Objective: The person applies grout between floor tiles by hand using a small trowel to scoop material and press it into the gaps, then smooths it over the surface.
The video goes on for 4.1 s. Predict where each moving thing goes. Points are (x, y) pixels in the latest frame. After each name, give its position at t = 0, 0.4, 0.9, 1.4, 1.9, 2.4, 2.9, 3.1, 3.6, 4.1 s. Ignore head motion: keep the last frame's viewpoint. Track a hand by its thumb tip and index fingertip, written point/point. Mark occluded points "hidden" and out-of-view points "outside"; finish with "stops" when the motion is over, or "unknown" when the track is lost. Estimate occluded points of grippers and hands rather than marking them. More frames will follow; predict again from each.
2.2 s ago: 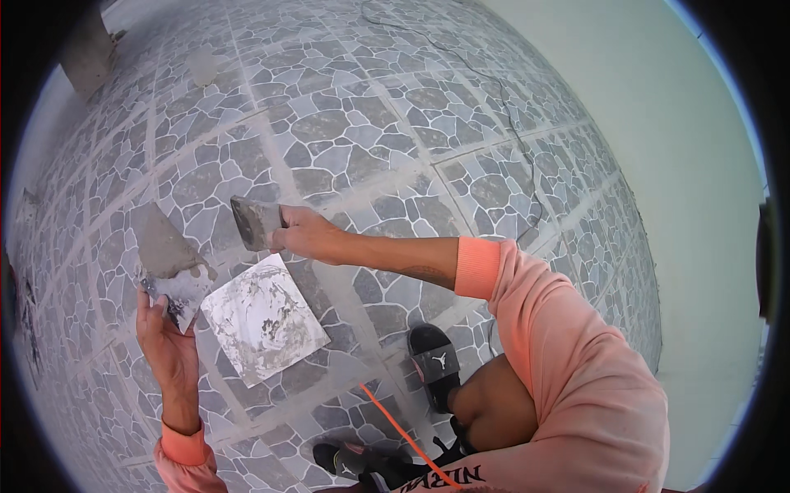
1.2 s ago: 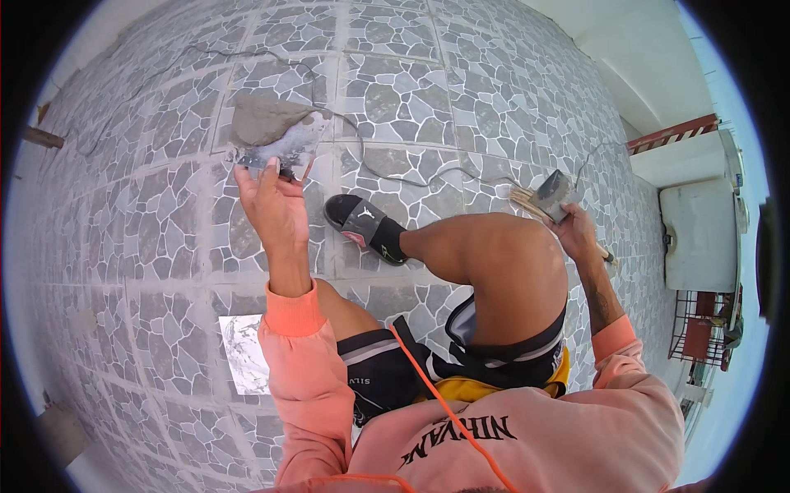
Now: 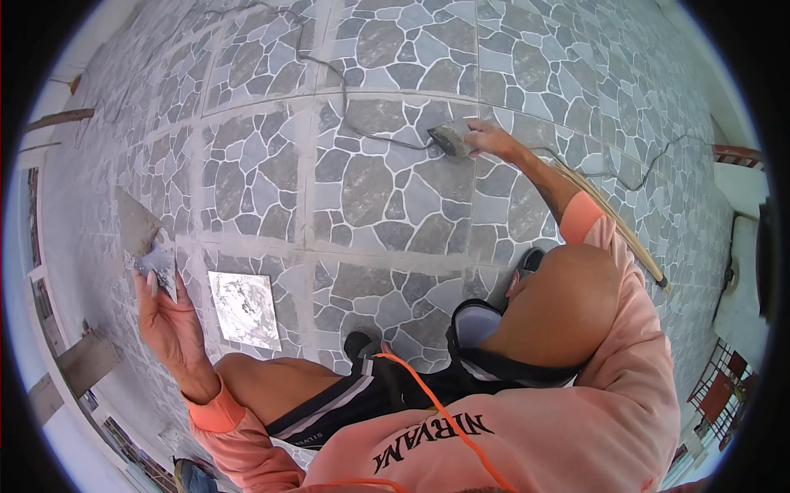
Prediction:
metal scraper blade loaded with grout: (148, 244) (156, 285) (239, 168) (319, 88) hidden outside hidden hidden outside outside
small pink grout spreader: (452, 138) (455, 145) (568, 70) (536, 131) (630, 71) (701, 108) hidden hidden hidden outside
long dark electrical cord: (423, 148) (420, 162) (526, 76) (584, 142) stops
left hand: (147, 290)/(139, 258) (178, 350)/(166, 307) (227, 224)/(207, 187) (308, 122)/(282, 92) unknown
right hand: (464, 136)/(459, 136) (469, 143)/(461, 143) (582, 75)/(573, 75) (555, 133)/(540, 130) (644, 91)/(630, 75) (721, 125)/(700, 96) unknown

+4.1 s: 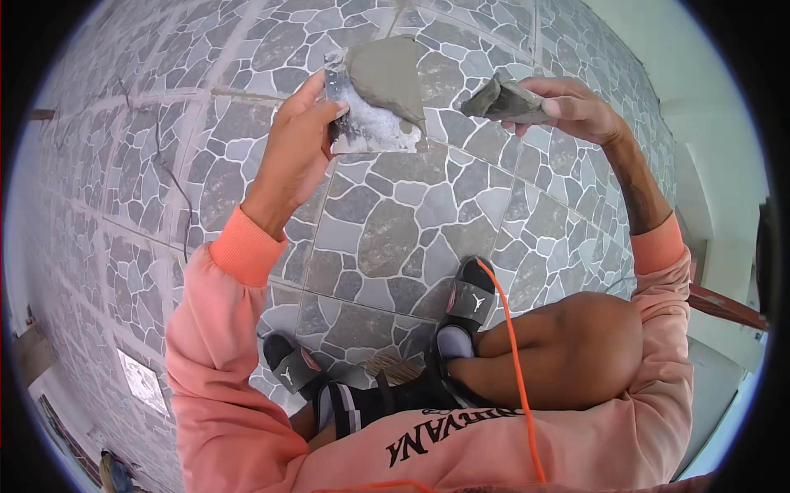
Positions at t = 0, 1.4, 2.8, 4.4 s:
metal scraper blade loaded with grout: (377, 99) (424, 134) (408, 145) (459, 152)
small pink grout spreader: (504, 102) (537, 70) (540, 125) (517, 161)
left hand: (344, 105)/(350, 73) (407, 130)/(393, 111) (384, 145)/(382, 121) (442, 152)/(435, 128)
right hand: (539, 130)/(507, 108) (553, 87)/(537, 68) (553, 137)/(538, 123) (536, 183)/(516, 156)

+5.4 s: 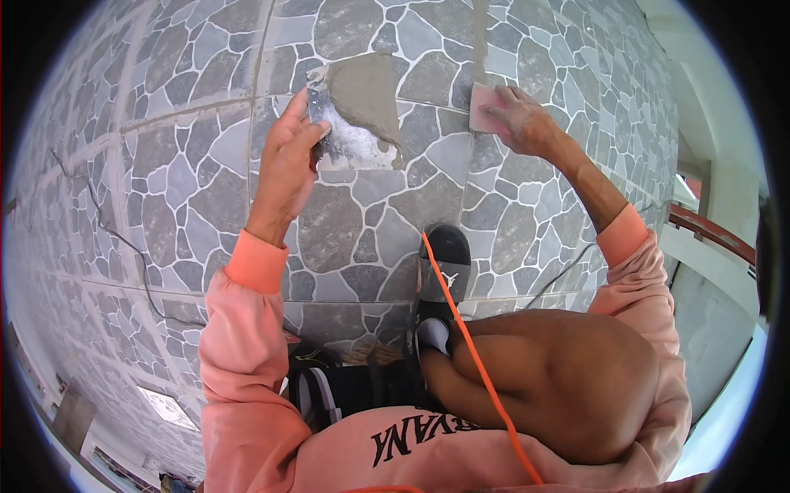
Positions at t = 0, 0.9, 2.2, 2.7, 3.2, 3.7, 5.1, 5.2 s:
metal scraper blade loaded with grout: (354, 113) (310, 129) (320, 86) (313, 87) (303, 84) (249, 91) (176, 128) (173, 133)
small pink grout spreader: (488, 108) outside (479, 127) (464, 99) (454, 110) (418, 116) (290, 133) (292, 141)
left hand: (327, 120)/(324, 87) (284, 144)/(275, 112) (278, 99)/(278, 63) (269, 104)/(273, 67) (261, 99)/(266, 63) (209, 106)/(213, 73) (146, 155)/(145, 117) (144, 160)/(143, 122)
right hand: (507, 126)/(491, 111) outside (497, 134)/(485, 124) (483, 115)/(477, 105) (471, 119)/(462, 108) (431, 127)/(425, 118) (291, 131)/(286, 113) (296, 137)/(291, 126)

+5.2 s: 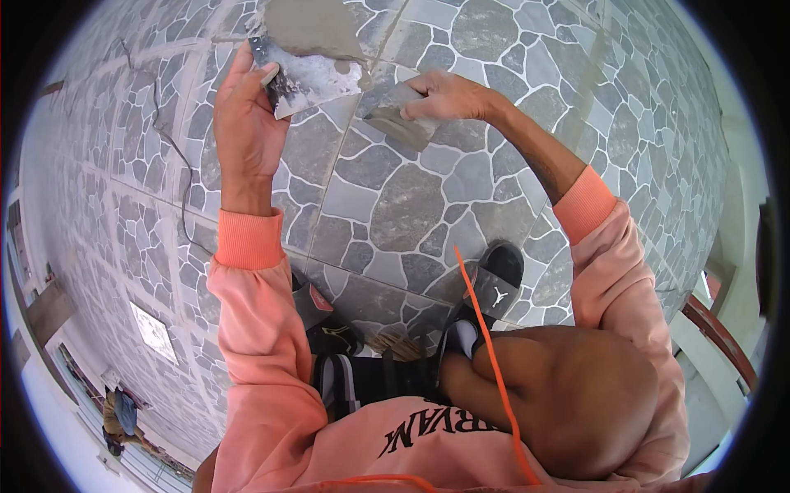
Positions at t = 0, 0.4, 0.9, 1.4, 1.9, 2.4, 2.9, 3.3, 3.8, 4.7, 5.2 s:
metal scraper blade loaded with grout: (309, 54) (307, 56) (348, 59) (379, 47) (351, 58) (356, 55) (338, 60) (336, 56) (313, 62) (282, 71) (274, 69)
small pink grout spreader: (402, 116) (511, 109) (578, 157) (502, 121) (503, 119) (490, 94) (527, 114) (456, 64) (492, 87) (454, 75) (377, 81)
left hand: (267, 66)/(275, 30) (271, 65)/(277, 34) (309, 61)/(318, 32) (344, 53)/(338, 23) (318, 68)/(314, 36) (318, 69)/(311, 37) (301, 78)/(295, 45) (295, 71)/(291, 39) (273, 82)/(271, 52) (247, 87)/(243, 55) (235, 90)/(232, 58)
right hand: (412, 114)/(403, 102) (519, 110)/(529, 113) (580, 151)/(583, 152) (510, 117)/(522, 125) (520, 143)/(515, 126) (495, 109)/(498, 102) (520, 119)/(528, 108) (457, 74)/(466, 72) (479, 94)/(487, 88) (449, 84)/(461, 78) (390, 87)/(394, 78)

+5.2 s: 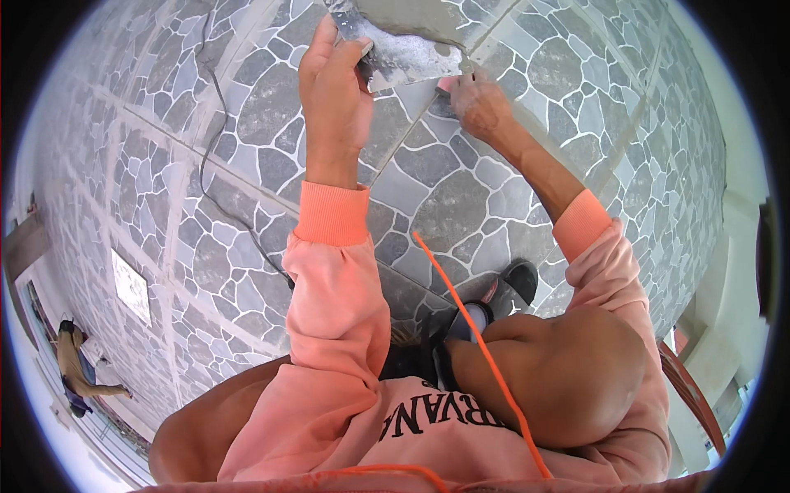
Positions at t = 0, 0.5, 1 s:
small pink grout spreader: (451, 84) (490, 58) (481, 55)
right hand: (462, 93)/(467, 86) (490, 72)/(496, 68) (495, 66)/(498, 61)

